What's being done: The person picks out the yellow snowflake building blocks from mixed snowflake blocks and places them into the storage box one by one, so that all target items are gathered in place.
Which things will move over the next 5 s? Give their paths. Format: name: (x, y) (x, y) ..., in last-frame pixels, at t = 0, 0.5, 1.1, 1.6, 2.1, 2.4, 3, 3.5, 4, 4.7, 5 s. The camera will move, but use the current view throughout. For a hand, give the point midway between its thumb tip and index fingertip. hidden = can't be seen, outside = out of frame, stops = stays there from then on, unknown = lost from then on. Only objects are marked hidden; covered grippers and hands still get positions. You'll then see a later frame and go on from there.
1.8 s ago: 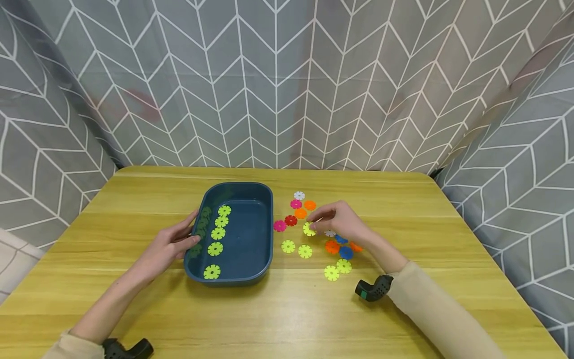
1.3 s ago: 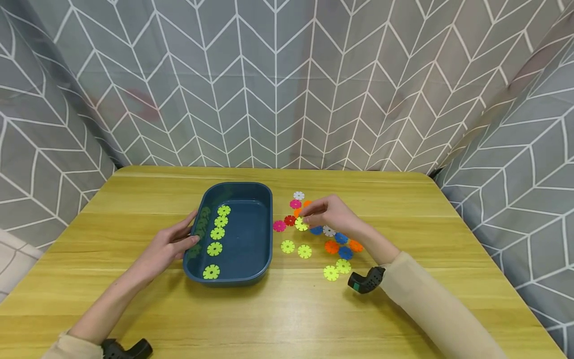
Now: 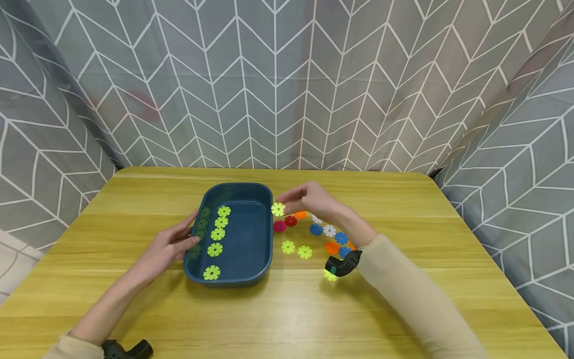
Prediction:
yellow snowflake block: (278, 209) (263, 203) (245, 199) (235, 196) (232, 196) (234, 202) (238, 210) stops
right hand: (278, 206) (262, 199) (244, 194) (234, 193) (231, 193) (231, 197) (234, 203) (233, 202) (235, 201) (225, 199) (229, 192)

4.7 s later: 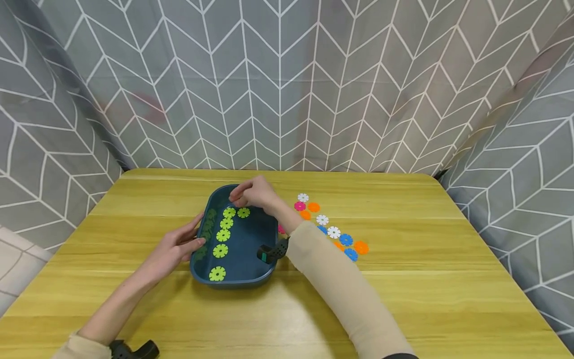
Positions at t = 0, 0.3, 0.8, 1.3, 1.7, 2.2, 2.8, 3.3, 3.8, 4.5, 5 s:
right hand: (230, 200) (233, 193) (271, 196) (289, 219) (302, 238) (305, 247) (306, 253) stops

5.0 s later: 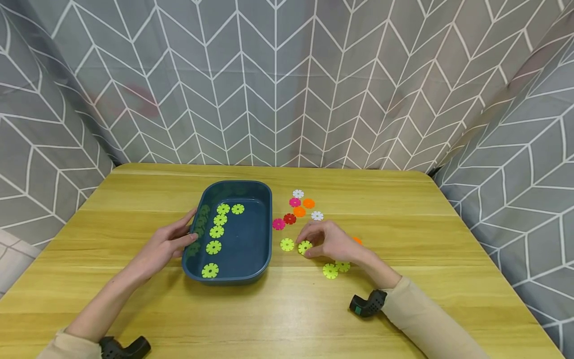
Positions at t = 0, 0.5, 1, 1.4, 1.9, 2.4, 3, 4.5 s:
yellow snowflake block: (305, 247) (304, 247) (303, 245) (303, 242) (301, 238) (296, 229) (284, 218) (234, 203)
right hand: (298, 252) (298, 251) (298, 248) (298, 243) (298, 240) (293, 232) (283, 218) (233, 199)

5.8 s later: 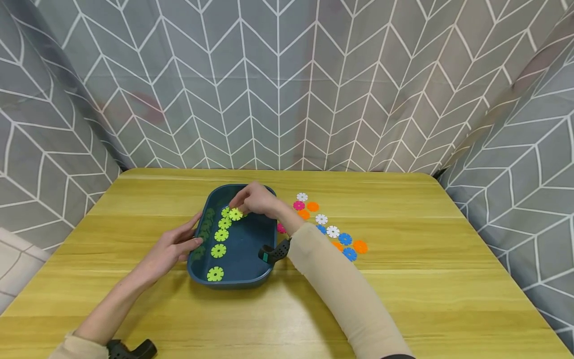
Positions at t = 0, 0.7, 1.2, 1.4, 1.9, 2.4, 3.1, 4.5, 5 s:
right hand: (231, 209) (233, 216) (231, 214) (231, 214) (231, 212) (229, 205) (265, 194) (290, 238) (288, 246)

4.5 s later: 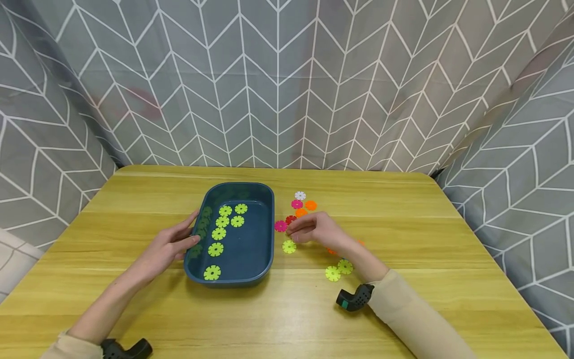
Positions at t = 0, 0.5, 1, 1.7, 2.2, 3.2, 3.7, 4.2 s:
yellow snowflake block: (290, 246) (290, 246) (290, 249) (297, 245) (296, 244) (296, 244) (296, 242) (290, 232)
right hand: (288, 237) (286, 245) (285, 250) (291, 247) (292, 247) (293, 244) (292, 241) (287, 230)

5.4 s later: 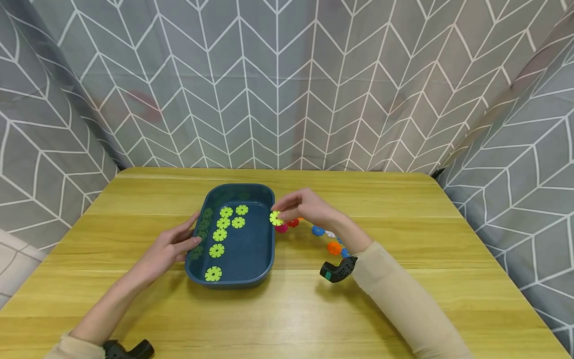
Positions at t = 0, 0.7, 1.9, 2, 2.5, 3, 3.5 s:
yellow snowflake block: (276, 217) (267, 214) (229, 210) (227, 211) (229, 223) (235, 231) (236, 232)
right hand: (274, 214) (262, 211) (225, 206) (224, 207) (222, 217) (227, 226) (225, 226)

